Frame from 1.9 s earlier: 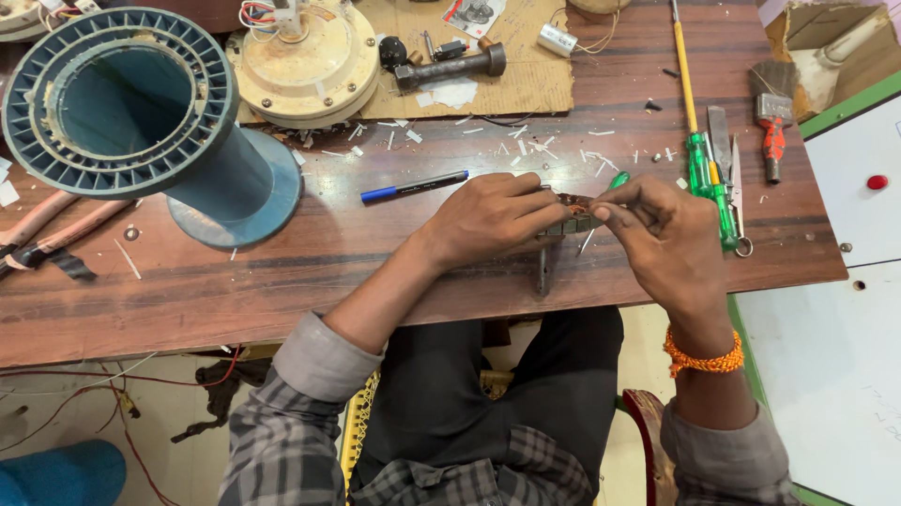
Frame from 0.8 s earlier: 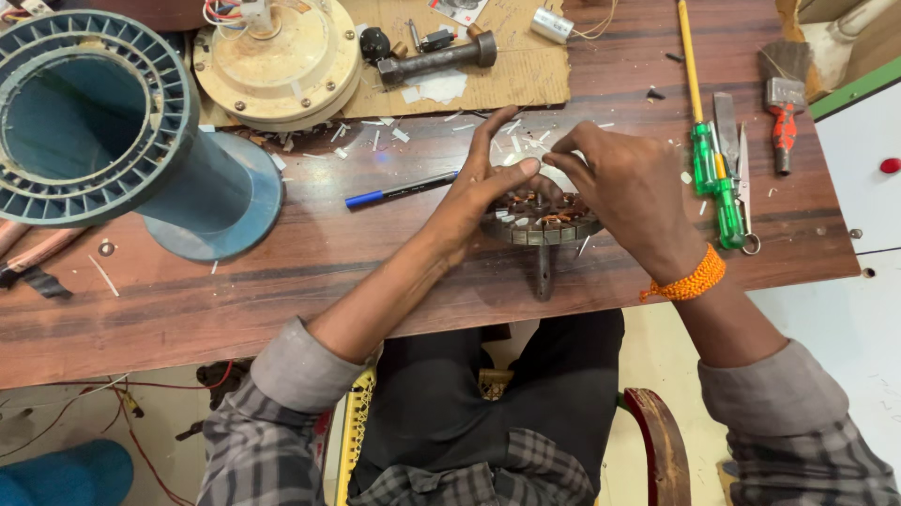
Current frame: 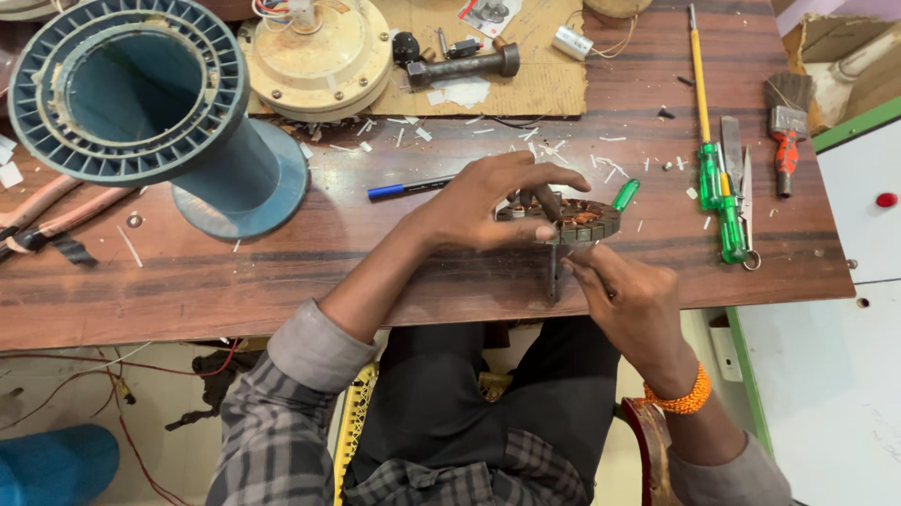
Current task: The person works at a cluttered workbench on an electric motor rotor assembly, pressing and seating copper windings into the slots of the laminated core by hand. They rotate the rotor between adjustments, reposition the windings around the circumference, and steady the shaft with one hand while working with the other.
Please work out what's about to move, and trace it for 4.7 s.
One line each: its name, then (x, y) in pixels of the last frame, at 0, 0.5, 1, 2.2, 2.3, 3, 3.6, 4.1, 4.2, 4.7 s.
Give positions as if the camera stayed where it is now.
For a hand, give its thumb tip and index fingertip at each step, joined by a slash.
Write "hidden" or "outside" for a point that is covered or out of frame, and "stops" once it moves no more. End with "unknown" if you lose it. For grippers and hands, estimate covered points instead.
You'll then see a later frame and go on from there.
motor rotor with copper windings and shaft: (563, 222) (574, 230) (569, 218) (567, 217) (562, 217) (579, 218) (584, 218) (570, 217) (571, 221) (558, 216)
left hand: (554, 245)/(585, 182) (548, 245)/(604, 208) (544, 224)/(589, 179) (578, 200)/(591, 100) (575, 206)/(609, 108) (581, 238)/(614, 182) (566, 235)/(588, 203) (583, 179)/(536, 105) (588, 195)/(567, 143) (568, 213)/(583, 199)
right hand: (571, 265)/(578, 264) (619, 274)/(621, 267) (604, 192)/(613, 191) (596, 197)/(608, 188) (586, 218)/(599, 209) (623, 269)/(632, 264) (615, 172)/(628, 173) (574, 161)/(594, 153) (577, 157)/(596, 151) (575, 223)/(589, 214)

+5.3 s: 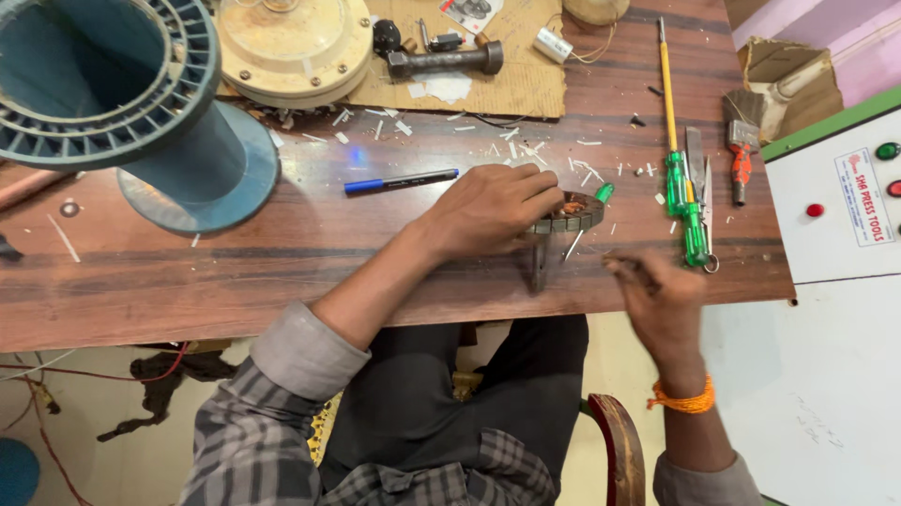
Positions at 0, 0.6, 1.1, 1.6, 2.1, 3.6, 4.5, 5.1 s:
motor rotor with copper windings and shaft: (562, 216) (559, 216) (560, 217) (561, 217) (543, 213) (552, 218) (552, 218) (535, 218)
left hand: (540, 233)/(554, 201) (535, 233)/(535, 203) (532, 227)/(536, 202) (534, 241)/(536, 208) (544, 156)/(518, 95) (538, 238)/(579, 195) (536, 241)/(552, 189) (541, 178)/(519, 104)
right hand: (606, 266)/(609, 260) (588, 203)/(599, 207) (598, 203)/(606, 205) (560, 148)/(568, 144) (541, 143)/(556, 135) (621, 258)/(629, 257) (577, 166)/(593, 164) (543, 164)/(571, 163)

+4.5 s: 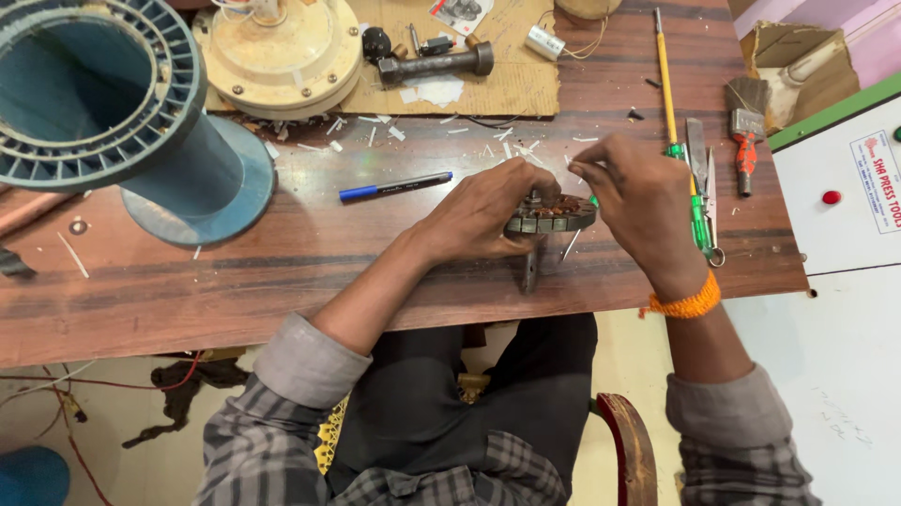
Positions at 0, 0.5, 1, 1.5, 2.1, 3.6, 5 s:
left hand: (535, 240)/(548, 187) (536, 177)/(512, 103) (531, 225)/(563, 172) (545, 249)/(551, 195) (537, 239)/(544, 197) (523, 234)/(536, 198) (522, 163)/(498, 115)
right hand: (572, 163)/(588, 160) (537, 163)/(565, 161) (545, 252)/(560, 241) (557, 260)/(565, 262) (551, 259)/(554, 253) (596, 283)/(587, 274) (529, 143)/(543, 135)

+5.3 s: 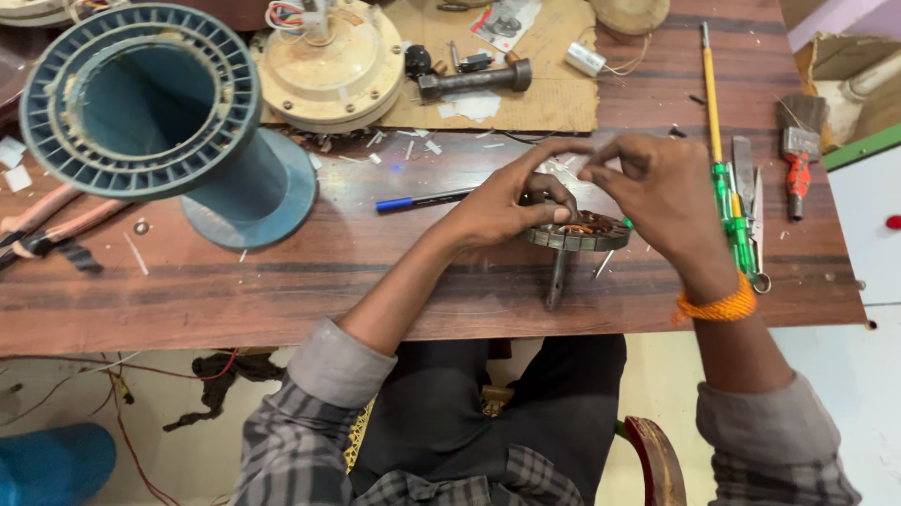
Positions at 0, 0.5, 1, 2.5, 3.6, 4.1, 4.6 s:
left hand: (564, 223)/(580, 145) (560, 251)/(591, 186) (558, 252)/(570, 216) (566, 188)/(555, 134) (562, 254)/(586, 217) stops
right hand: (583, 178)/(593, 169) (561, 285)/(564, 278) (625, 259)/(632, 255) (579, 180)/(597, 174) (634, 286)/(636, 277) (607, 214)/(625, 215) (607, 220)/(620, 218)

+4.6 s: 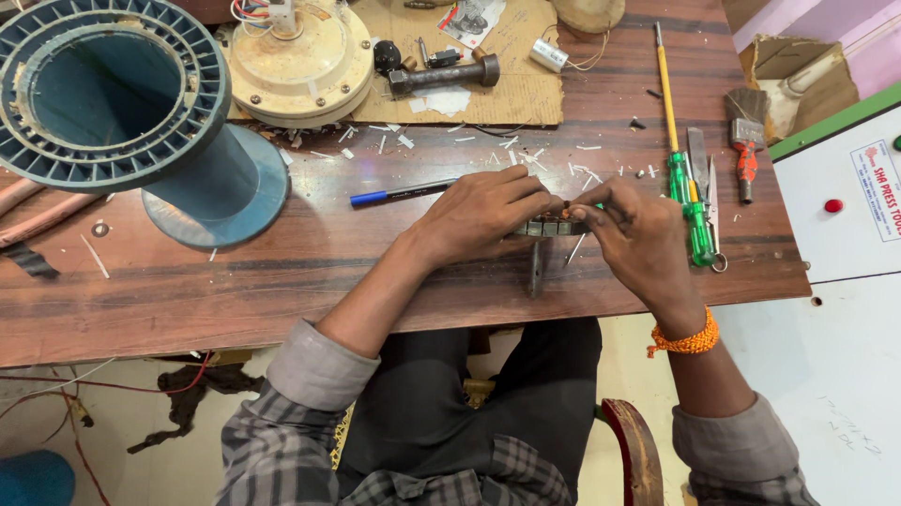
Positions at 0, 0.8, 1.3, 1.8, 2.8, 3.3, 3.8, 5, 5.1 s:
left hand: (532, 243)/(557, 202) (528, 244)/(548, 212) (537, 240)/(547, 209) (548, 252)/(546, 210) (547, 244)/(543, 213) (546, 239)/(539, 210) (547, 245)/(548, 211) (538, 249)/(549, 215) (537, 248)/(548, 214)
right hand: (576, 209)/(588, 206) (567, 179)/(579, 173) (584, 202)/(594, 197) (574, 181)/(583, 174) (602, 250)/(617, 245) (605, 252)/(619, 248) (577, 184)/(591, 181) (572, 185)/(578, 178) (566, 186)/(571, 177)

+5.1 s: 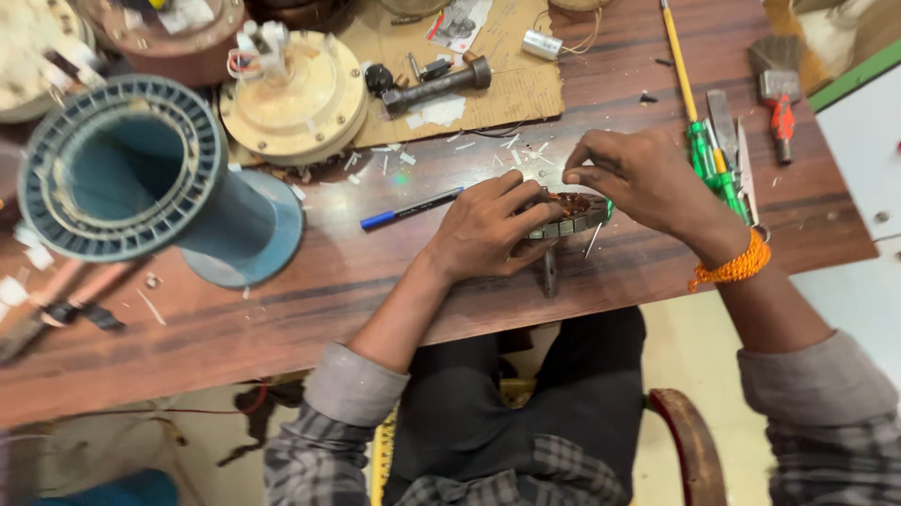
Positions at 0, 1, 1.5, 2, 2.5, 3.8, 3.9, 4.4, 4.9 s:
motor rotor with copper windings and shaft: (567, 218) (548, 244) (548, 234) (545, 235) (547, 235) (555, 244) (554, 245) (547, 248) (543, 245)
left hand: (552, 244)/(557, 209) (529, 207)/(496, 150) (529, 226)/(532, 160) (521, 239)/(529, 174) (522, 269)/(530, 220) (531, 236)/(539, 206) (530, 238)/(532, 217) (534, 302)/(544, 224) (526, 251)/(523, 227)
right hand: (574, 177)/(579, 166) (519, 166)/(530, 157) (578, 214)/(598, 214) (542, 295)/(549, 292) (545, 326)/(548, 321) (543, 287)/(549, 283) (540, 286)/(543, 287) (548, 288)/(553, 286) (542, 279)/(538, 281)

